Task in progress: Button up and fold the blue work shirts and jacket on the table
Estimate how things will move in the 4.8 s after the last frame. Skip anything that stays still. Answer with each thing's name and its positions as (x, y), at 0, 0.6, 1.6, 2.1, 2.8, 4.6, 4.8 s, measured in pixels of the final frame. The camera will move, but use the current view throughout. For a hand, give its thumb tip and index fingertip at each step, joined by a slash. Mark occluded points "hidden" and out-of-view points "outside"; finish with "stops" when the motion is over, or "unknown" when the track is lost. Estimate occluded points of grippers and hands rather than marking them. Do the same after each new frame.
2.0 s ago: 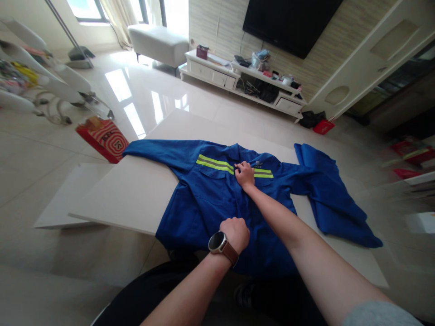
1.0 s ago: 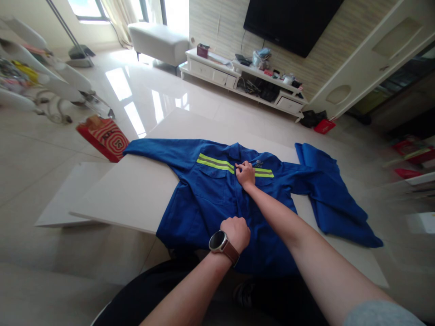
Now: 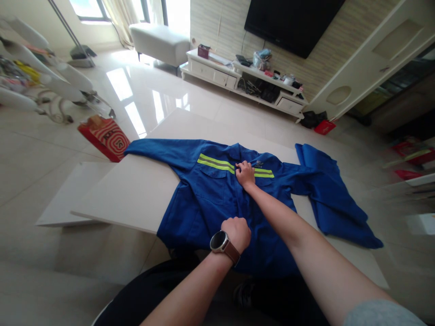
blue work jacket with reflective stripes: (235, 197) (233, 205) (243, 219) (245, 222) (244, 222) (249, 226) (249, 228)
left hand: (247, 226)/(242, 229) (241, 211)/(240, 203) (252, 201)/(246, 200) (247, 183)/(240, 178) (242, 187)/(237, 177) (245, 172)/(242, 174) (243, 172)/(241, 174)
right hand: (239, 169)/(236, 167) (240, 176)/(237, 172) (264, 185)/(259, 180) (281, 201)/(280, 214) (276, 198)/(277, 190) (286, 190)/(284, 193) (286, 191)/(285, 194)

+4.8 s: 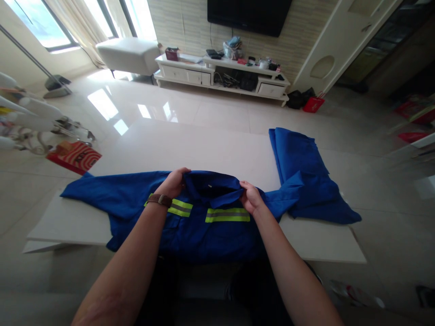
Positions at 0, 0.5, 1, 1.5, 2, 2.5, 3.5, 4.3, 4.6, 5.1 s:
left hand: (191, 171)/(190, 173) (188, 166)/(189, 169) (216, 181)/(218, 182) (207, 170)/(211, 172) (207, 172)/(206, 181) (205, 170)/(204, 177) (198, 176)/(199, 178) (194, 175)/(194, 173) (193, 174)/(192, 170) (194, 182)/(194, 175)
right hand: (238, 182)/(240, 185) (237, 181)/(239, 185) (233, 182)/(235, 184) (230, 194)/(234, 188) (228, 186)/(234, 192) (230, 185)/(234, 188) (230, 188)/(232, 192) (233, 184)/(235, 188) (234, 187)/(235, 187) (230, 187)/(233, 186)

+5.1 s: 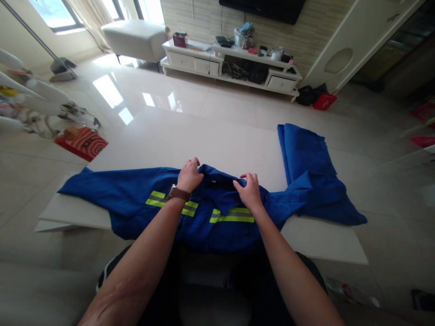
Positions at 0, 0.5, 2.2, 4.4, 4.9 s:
blue work jacket with reflective stripes: (203, 225) (201, 226) (205, 208) (202, 190) (204, 190)
right hand: (236, 181)/(239, 180) (240, 179)/(243, 177) (220, 174)/(223, 163) (400, 130)/(399, 125) unknown

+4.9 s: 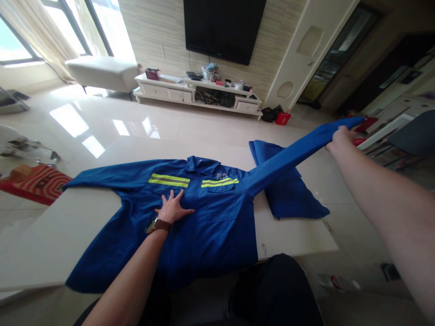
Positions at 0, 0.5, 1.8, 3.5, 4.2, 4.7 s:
blue work jacket with reflective stripes: (189, 212) (191, 211) (190, 208) (182, 206) (190, 207) (190, 202)
left hand: (194, 209)/(183, 190) (196, 214)/(194, 193) (194, 231)/(195, 210) (191, 238)/(196, 225) (138, 247)/(142, 238) (166, 247)/(164, 249)

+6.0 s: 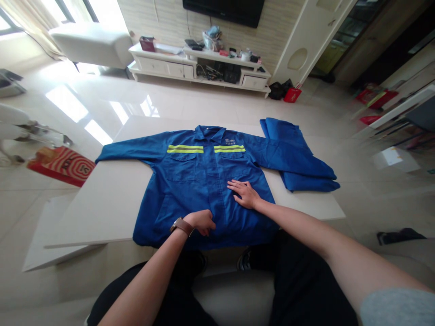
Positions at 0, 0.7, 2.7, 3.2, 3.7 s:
left hand: (214, 230)/(212, 231) (210, 198)/(210, 203) (294, 225)/(295, 220) (291, 227)/(303, 231) (287, 229)/(304, 239)

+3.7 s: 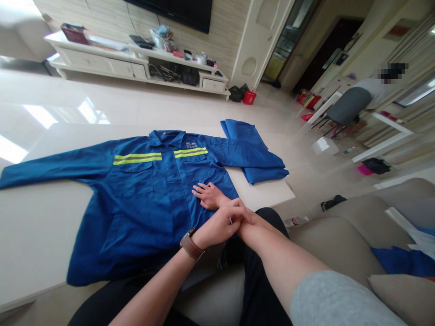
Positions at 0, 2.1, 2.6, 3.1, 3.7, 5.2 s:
left hand: (240, 220)/(253, 226) (243, 217)/(253, 222) (242, 218)/(245, 225) (229, 201)/(226, 200) (224, 199)/(219, 198) (220, 203)/(218, 200)

